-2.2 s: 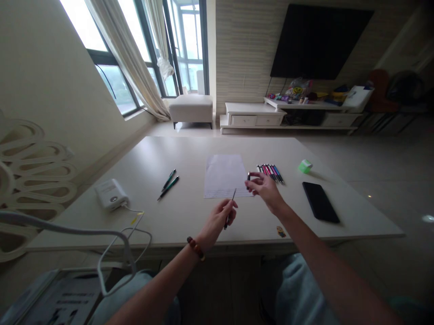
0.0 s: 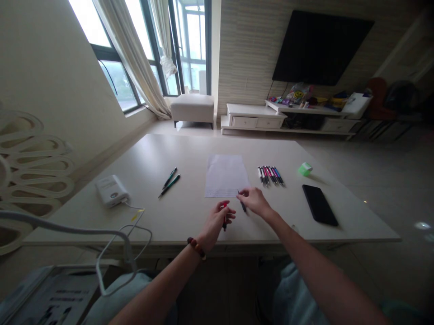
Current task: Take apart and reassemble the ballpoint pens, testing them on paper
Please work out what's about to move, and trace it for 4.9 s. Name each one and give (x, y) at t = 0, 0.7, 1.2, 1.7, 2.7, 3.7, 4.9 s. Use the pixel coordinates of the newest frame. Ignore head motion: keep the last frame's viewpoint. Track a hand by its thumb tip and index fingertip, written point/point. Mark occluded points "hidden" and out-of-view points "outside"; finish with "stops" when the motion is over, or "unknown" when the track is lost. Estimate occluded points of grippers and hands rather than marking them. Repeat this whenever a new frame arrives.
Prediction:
pink ballpoint pen (barrel): (224, 217) (231, 209) (231, 210) (231, 210) (211, 208) (228, 205) (222, 198)
thin ink refill of pink pen: hidden (238, 206) (238, 206) (238, 206) (235, 200) (238, 183) (226, 185)
left hand: (232, 203)/(231, 204) (234, 197)/(231, 196) (229, 311)/(226, 322) (228, 305)/(226, 314) (213, 210)/(212, 213) (230, 210)/(233, 208) (228, 196)/(230, 198)
right hand: (237, 194)/(238, 196) (251, 190)/(250, 192) (244, 310)/(245, 307) (249, 316)/(245, 312) (237, 210)/(237, 205) (236, 193)/(235, 196) (250, 199)/(246, 194)

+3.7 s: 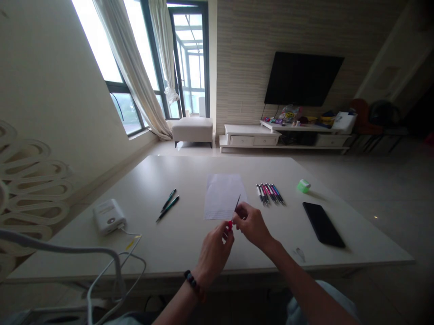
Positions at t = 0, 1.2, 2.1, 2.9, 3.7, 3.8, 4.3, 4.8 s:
pink ballpoint pen (barrel): (229, 227) (223, 220) (225, 227) (230, 229) (229, 229) (229, 229) (228, 230) (225, 228)
black grip tip of pink pen: (245, 227) (245, 227) (245, 227) (245, 227) (240, 228) (240, 228) (245, 206) (233, 222)
thin ink refill of pink pen: (237, 204) (226, 206) (232, 215) (238, 218) (235, 219) (234, 219) (235, 218) hidden
left hand: (231, 233)/(234, 231) (227, 218)/(230, 220) (231, 224)/(233, 231) (234, 226)/(236, 235) (234, 226)/(234, 235) (233, 227)/(234, 235) (232, 227)/(234, 235) (233, 228)/(234, 230)
right hand: (236, 215)/(236, 218) (251, 220)/(247, 215) (246, 219)/(243, 216) (244, 209)/(245, 207) (238, 224)/(244, 226) (238, 224)/(242, 227) (247, 202)/(246, 204) (234, 220)/(236, 222)

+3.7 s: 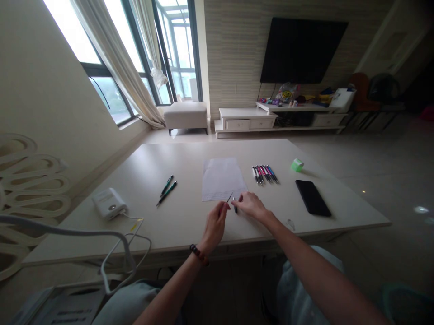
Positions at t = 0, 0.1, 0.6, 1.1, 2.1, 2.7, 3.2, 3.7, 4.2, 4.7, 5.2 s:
pink ballpoint pen (barrel): (224, 208) (224, 208) (224, 209) (221, 207) (222, 208) (221, 208) (221, 209) (221, 208) (221, 208) (222, 209) (214, 203)
black grip tip of pink pen: (235, 207) (235, 207) (238, 186) (227, 200) (229, 205) (228, 205) (228, 207) (228, 206) (228, 205) (229, 205) (201, 194)
left hand: (228, 205)/(229, 212) (228, 205)/(229, 213) (227, 205)/(229, 212) (228, 206)/(229, 209) (225, 211)/(226, 211) (224, 211)/(223, 212) (226, 212)/(225, 211) (226, 211)/(226, 211) (226, 211)/(226, 211) (226, 210)/(225, 212) (208, 193)/(213, 198)
right hand: (233, 203)/(239, 205) (233, 203)/(237, 206) (240, 182)/(240, 185) (229, 199)/(231, 201) (230, 200)/(235, 210) (230, 200)/(238, 215) (231, 199)/(239, 214) (231, 198)/(239, 213) (231, 200)/(239, 212) (232, 199)/(242, 210) (226, 217)/(220, 201)

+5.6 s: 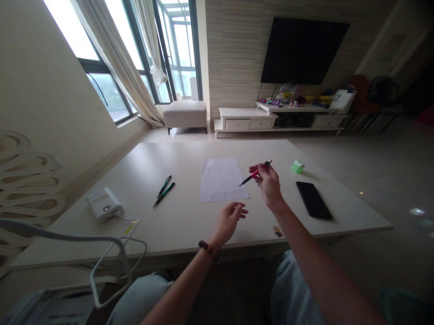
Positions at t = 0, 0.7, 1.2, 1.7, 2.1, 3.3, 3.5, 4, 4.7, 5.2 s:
pink ballpoint pen (barrel): (256, 172) (262, 175) (260, 178) (259, 179) (259, 180) (253, 173) (248, 178) (220, 179) (253, 176) (248, 174)
black grip tip of pink pen: (245, 181) (251, 182) (250, 184) (250, 186) (250, 186) (250, 198) (250, 201) (226, 190) hidden hidden
left hand: (241, 204)/(245, 208) (254, 211)/(254, 201) (254, 211)/(252, 199) (254, 211)/(252, 200) (254, 211)/(252, 199) (244, 197)/(247, 199) (246, 200)/(248, 205) (234, 197)/(233, 204) (187, 198)/(189, 199) (164, 198)/(163, 199)
right hand: (259, 164)/(257, 168) (262, 166)/(257, 171) (248, 177)/(247, 182) (251, 182)/(248, 186) (251, 182)/(248, 186) (247, 179)/(247, 168) (242, 184)/(242, 170) (227, 195)/(226, 188) (256, 182)/(256, 180) (252, 176)/(253, 178)

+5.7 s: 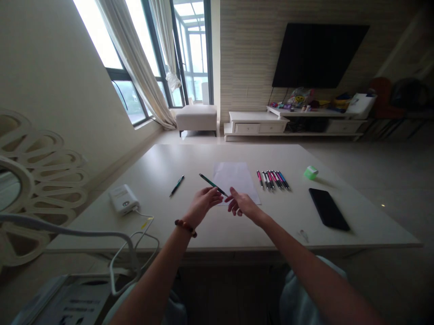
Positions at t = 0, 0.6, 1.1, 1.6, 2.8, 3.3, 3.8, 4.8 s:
green ballpoint pen (barrel): (209, 181) (229, 194) (230, 199) (230, 201) (227, 194) (226, 197) stops
black grip tip of green pen: (222, 192) hidden hidden hidden (234, 192) (234, 197) stops
left hand: (219, 188)/(221, 193) (227, 196)/(231, 188) (230, 203)/(232, 200) (229, 203)/(230, 209) (226, 197)/(227, 196) (226, 199)/(227, 198) (226, 200)/(227, 199) (226, 201)/(229, 201)
right hand: (230, 188)/(227, 204) (240, 195)/(254, 203) (235, 195)/(245, 207) (234, 197)/(244, 210) (235, 190)/(237, 198) (233, 197)/(235, 198) (234, 196)/(234, 196) (236, 194)/(237, 195)

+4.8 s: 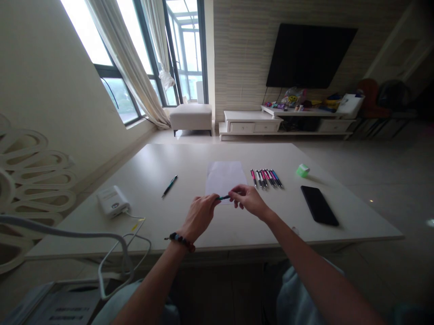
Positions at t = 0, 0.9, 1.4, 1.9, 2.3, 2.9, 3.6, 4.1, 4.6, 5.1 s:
green ballpoint pen (barrel): (218, 199) (226, 211) (222, 211) (226, 215) (218, 217) (216, 221) (212, 221) (217, 216) (217, 216) (216, 210)
black grip tip of green pen: (227, 197) (256, 183) (245, 212) (240, 212) (240, 212) (240, 212) (240, 212) (240, 212) (240, 212) hidden
thin ink refill of green pen: hidden (234, 194) (227, 194) (229, 199) (219, 198) (230, 188) (226, 212) stops
left hand: (219, 200)/(222, 201) (233, 202)/(234, 211) (228, 203)/(229, 210) (232, 206)/(232, 215) (222, 206)/(223, 214) (221, 208)/(224, 216) (214, 206)/(214, 209) (235, 281)/(231, 291) (237, 309)/(236, 317) (218, 212)/(215, 215)
right hand: (229, 193)/(229, 195) (253, 176)/(253, 182) (242, 209)/(245, 202) (231, 189)/(231, 193) (236, 206)/(238, 210) (228, 188)/(227, 192) (235, 194)/(236, 198) (240, 287)/(239, 288) unknown

